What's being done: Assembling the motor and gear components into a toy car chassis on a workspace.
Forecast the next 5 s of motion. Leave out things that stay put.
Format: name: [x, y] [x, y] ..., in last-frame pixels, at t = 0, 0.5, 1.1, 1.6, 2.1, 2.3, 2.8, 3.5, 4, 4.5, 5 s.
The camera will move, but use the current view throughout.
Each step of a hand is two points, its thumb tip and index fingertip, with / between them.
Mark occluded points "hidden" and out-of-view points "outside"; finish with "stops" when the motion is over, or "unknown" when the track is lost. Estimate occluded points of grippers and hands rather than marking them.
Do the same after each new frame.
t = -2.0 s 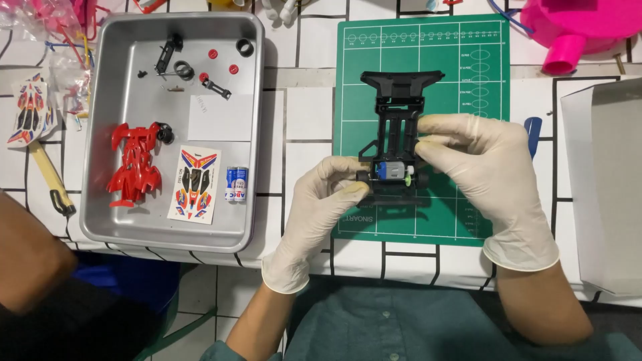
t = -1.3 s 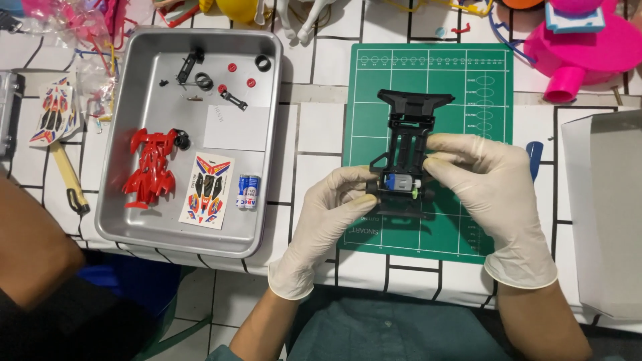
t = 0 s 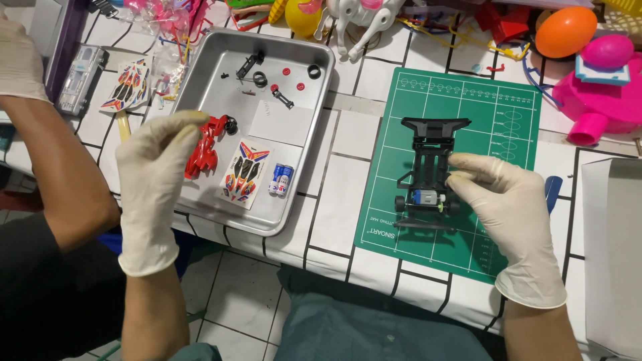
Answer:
small metal contact clip: hidden hidden hidden [411, 165] [446, 173] [456, 172] [444, 174] [440, 172] [436, 166] hidden hidden
left hand: [198, 126]/[203, 117] [244, 79]/[242, 66] [263, 81]/[266, 60] [408, 170]/[412, 158] [446, 178]/[450, 142] [449, 176]/[456, 149] [445, 179]/[449, 162] [433, 173]/[439, 163] [434, 163]/[438, 154] [422, 175]/[414, 129] [418, 174]/[416, 134]
right hand: [451, 180]/[451, 160] [450, 181]/[445, 163] [454, 179]/[448, 161] [468, 163]/[463, 151] [441, 180]/[449, 162] [443, 178]/[453, 165] [439, 172]/[446, 169] [448, 176]/[449, 165] [432, 170]/[440, 155] [441, 141]/[436, 140] [438, 139]/[435, 144]

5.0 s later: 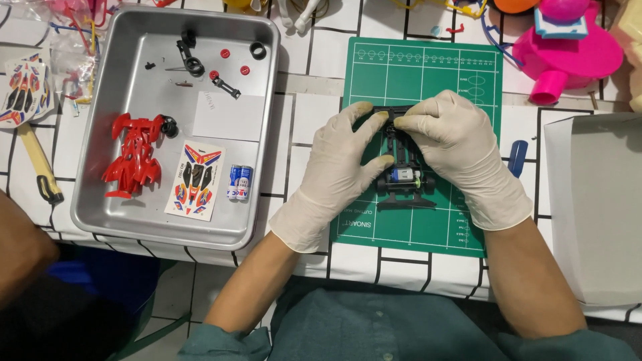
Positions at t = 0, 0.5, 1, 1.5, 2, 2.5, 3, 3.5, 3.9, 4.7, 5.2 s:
left hand: [390, 159]/[383, 115] [388, 159]/[389, 118] [391, 157]/[395, 127] [394, 156]/[396, 126] [394, 157]/[395, 123] [392, 157]/[395, 124] [393, 157]/[395, 123] [393, 158]/[390, 120] [391, 157]/[393, 127] [394, 157]/[388, 117] [392, 157]/[393, 126]
right hand: [406, 118]/[404, 124] [408, 121]/[406, 127] [412, 124]/[407, 130] [424, 127]/[408, 125] [423, 127]/[408, 123] [421, 129]/[407, 123] [416, 125]/[404, 123] [413, 134]/[402, 125] [412, 135]/[402, 124] [417, 136]/[403, 125] [418, 132]/[404, 123]

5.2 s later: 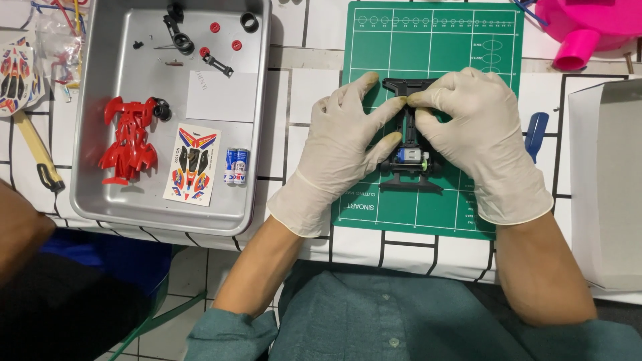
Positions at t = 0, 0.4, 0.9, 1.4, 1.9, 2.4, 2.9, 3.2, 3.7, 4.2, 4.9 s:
small black plastic switch piece: [137, 44] [137, 44] [137, 44] [137, 44] [137, 44] [134, 45] [215, 56] [281, 65] [436, 85] [430, 95] hidden
left hand: [397, 134]/[397, 100] [399, 134]/[399, 98] [398, 134]/[399, 98] [398, 131]/[395, 91] [259, 76]/[256, 46] [130, 50]/[136, 37] [126, 40]/[129, 41] [237, 37]/[241, 32] [424, 100]/[429, 71] [423, 103]/[428, 80] [394, 114]/[404, 82]
right hand: [425, 107]/[409, 97] [420, 102]/[418, 92] [421, 101]/[415, 93] [433, 82]/[429, 80] [457, 72]/[450, 59] [461, 71]/[456, 59] [468, 70]/[464, 59] [471, 70]/[463, 61] [449, 93]/[452, 87] [435, 97]/[438, 91] [432, 93]/[430, 91]

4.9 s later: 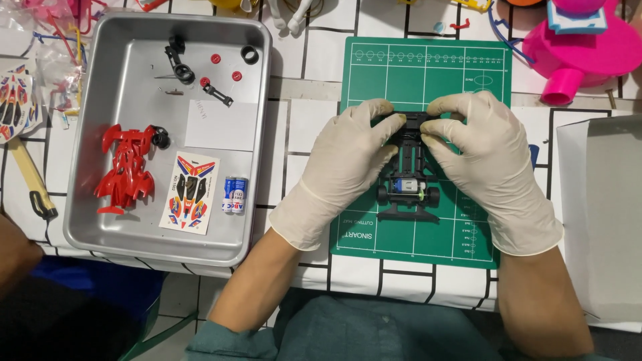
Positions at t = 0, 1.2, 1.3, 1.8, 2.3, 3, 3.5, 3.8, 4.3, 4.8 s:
left hand: [392, 146]/[401, 117] [395, 158]/[405, 122] [395, 158]/[406, 126] [395, 156]/[405, 128] [394, 157]/[405, 130] [397, 158]/[404, 132] [396, 159]/[403, 132] [395, 157]/[402, 130] stops

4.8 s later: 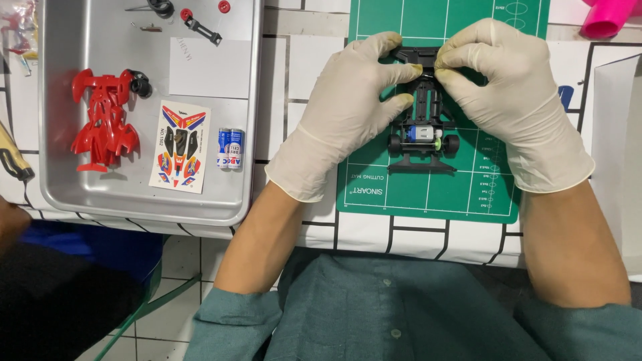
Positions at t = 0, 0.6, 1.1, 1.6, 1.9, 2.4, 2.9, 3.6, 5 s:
black toy car chassis with motor: [424, 109] [425, 110] [423, 111] [422, 116] [424, 117] [426, 117] [426, 118] [429, 118] [437, 116]
left hand: [409, 103]/[415, 68] [413, 101]/[421, 73] [414, 101]/[422, 73] [414, 106]/[421, 77] [415, 108]/[422, 78] [414, 111]/[423, 79] [413, 111]/[425, 75] [412, 110]/[426, 75] [405, 75]/[428, 52]
right hand: [439, 60]/[438, 63] [436, 63]/[438, 66] [439, 60]/[442, 69] [429, 68]/[431, 73] [434, 71]/[433, 77] [440, 83]/[438, 76] [442, 85]/[433, 74] [440, 84]/[435, 75] [487, 42]/[476, 37]

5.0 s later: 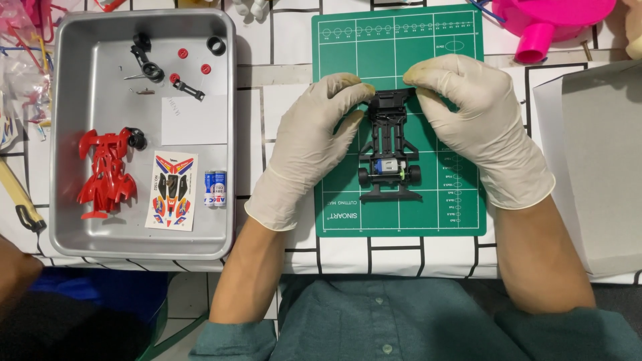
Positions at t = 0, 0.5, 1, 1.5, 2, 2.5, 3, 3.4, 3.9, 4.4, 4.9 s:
left hand: [357, 112]/[371, 92] [363, 114]/[369, 95] [369, 127]/[373, 110] [368, 128]/[373, 113] [366, 127]/[374, 107] [367, 121]/[374, 107] [369, 123]/[369, 110] [373, 123]/[362, 119] [373, 121]/[361, 120] [268, 78]/[264, 77] [127, 55]/[126, 45]
right hand: [421, 79]/[409, 77] [412, 86]/[406, 83] [391, 113]/[387, 112] [393, 111]/[389, 112] [394, 111]/[390, 108] [397, 110]/[390, 108] [396, 108]/[390, 107] [395, 106]/[392, 106] [397, 106]/[396, 105] [404, 97]/[409, 101] [407, 102]/[408, 97]

